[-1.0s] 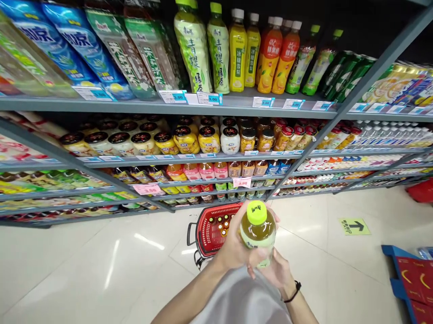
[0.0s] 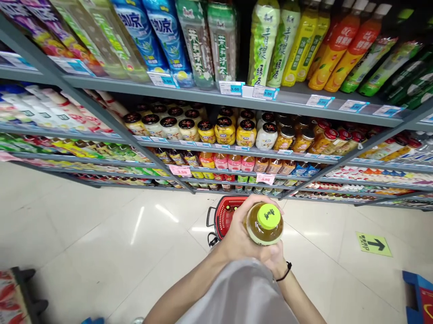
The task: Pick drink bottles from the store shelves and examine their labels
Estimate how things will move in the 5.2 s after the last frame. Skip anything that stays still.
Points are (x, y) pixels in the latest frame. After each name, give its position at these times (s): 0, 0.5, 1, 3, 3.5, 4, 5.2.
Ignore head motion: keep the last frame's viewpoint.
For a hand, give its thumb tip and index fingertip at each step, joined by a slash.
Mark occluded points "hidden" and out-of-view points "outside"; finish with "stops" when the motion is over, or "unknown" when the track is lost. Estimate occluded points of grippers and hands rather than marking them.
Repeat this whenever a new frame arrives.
green tea bottle with lime cap: (264, 225) (215, 212) (225, 212) (211, 194) (143, 205) (204, 206) (307, 208)
left hand: (282, 257)/(273, 208) (209, 236)/(210, 194) (217, 237)/(225, 196) (183, 232)/(188, 176) (137, 246)/(161, 186) (210, 241)/(218, 189) (331, 233)/(318, 195)

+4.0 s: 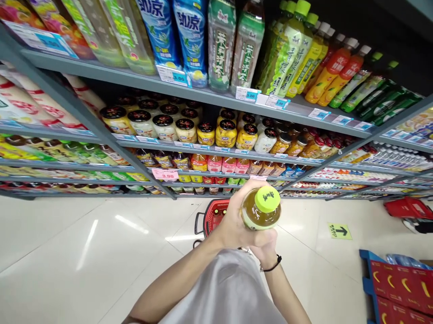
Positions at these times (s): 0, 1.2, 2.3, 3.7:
green tea bottle with lime cap: (261, 210) (319, 205) (234, 200) (324, 205)
left hand: (280, 241)/(271, 194) (350, 223)/(334, 194) (240, 214)/(236, 184) (333, 188)/(323, 173)

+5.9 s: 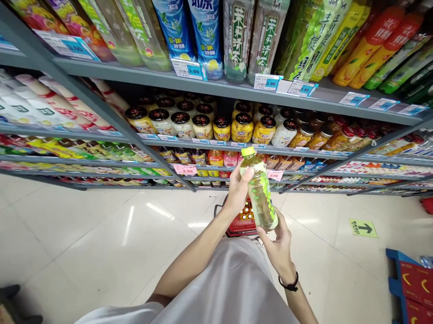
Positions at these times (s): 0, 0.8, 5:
green tea bottle with lime cap: (259, 191) (279, 202) (330, 37)
right hand: (257, 227)/(269, 206) (286, 243)/(286, 216) unknown

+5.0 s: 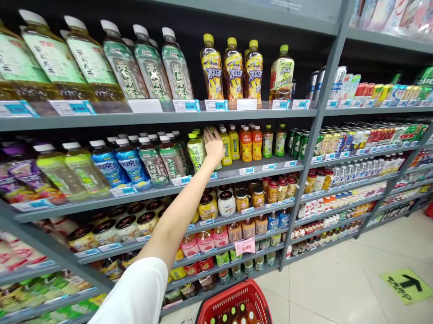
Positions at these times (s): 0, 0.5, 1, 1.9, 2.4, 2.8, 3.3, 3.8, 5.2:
green tea bottle with lime cap: (196, 152) (197, 149) (193, 204) (230, 292) (239, 294) (246, 308) (253, 314) (256, 302) (288, 292)
left hand: (223, 145)/(215, 128) (206, 155)/(191, 137) (205, 199)/(181, 187) (238, 289)/(231, 264) (236, 295)/(232, 257) (243, 316)/(241, 269) (252, 323)/(248, 272) (258, 294)/(252, 258) (292, 283)/(287, 249)

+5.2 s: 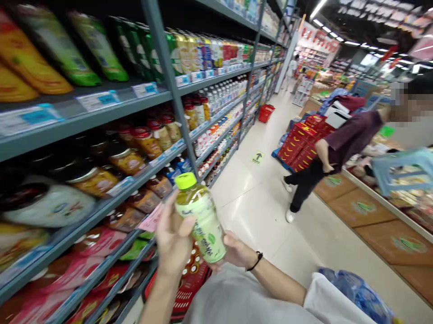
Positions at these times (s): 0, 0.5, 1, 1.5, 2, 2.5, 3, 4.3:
green tea bottle with lime cap: (201, 219) (195, 223) (186, 228) (184, 230) (190, 234) (191, 227) (193, 237) (174, 238)
left hand: (196, 213)/(182, 190) (181, 232)/(178, 193) (166, 263)/(172, 211) (173, 249)/(171, 211) (177, 246)/(172, 213) (183, 244)/(165, 205) (189, 260)/(159, 223) (171, 233)/(152, 210)
right hand: (225, 240)/(199, 246) (212, 248)/(199, 249) (203, 254)/(201, 234) (203, 254)/(212, 229) (206, 250)/(223, 230) (210, 250)/(212, 231) (219, 249)/(202, 255) (203, 263)/(194, 248)

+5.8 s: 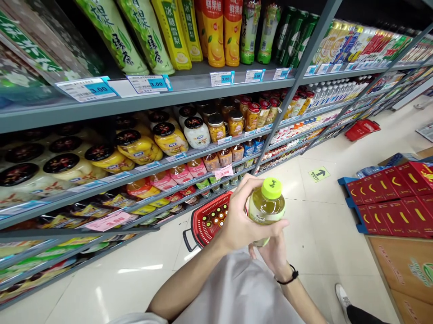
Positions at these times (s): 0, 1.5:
green tea bottle with lime cap: (266, 210) (257, 213)
left hand: (287, 222)/(271, 189) (275, 203)/(260, 186)
right hand: (270, 222)/(251, 222) (269, 221)/(246, 245)

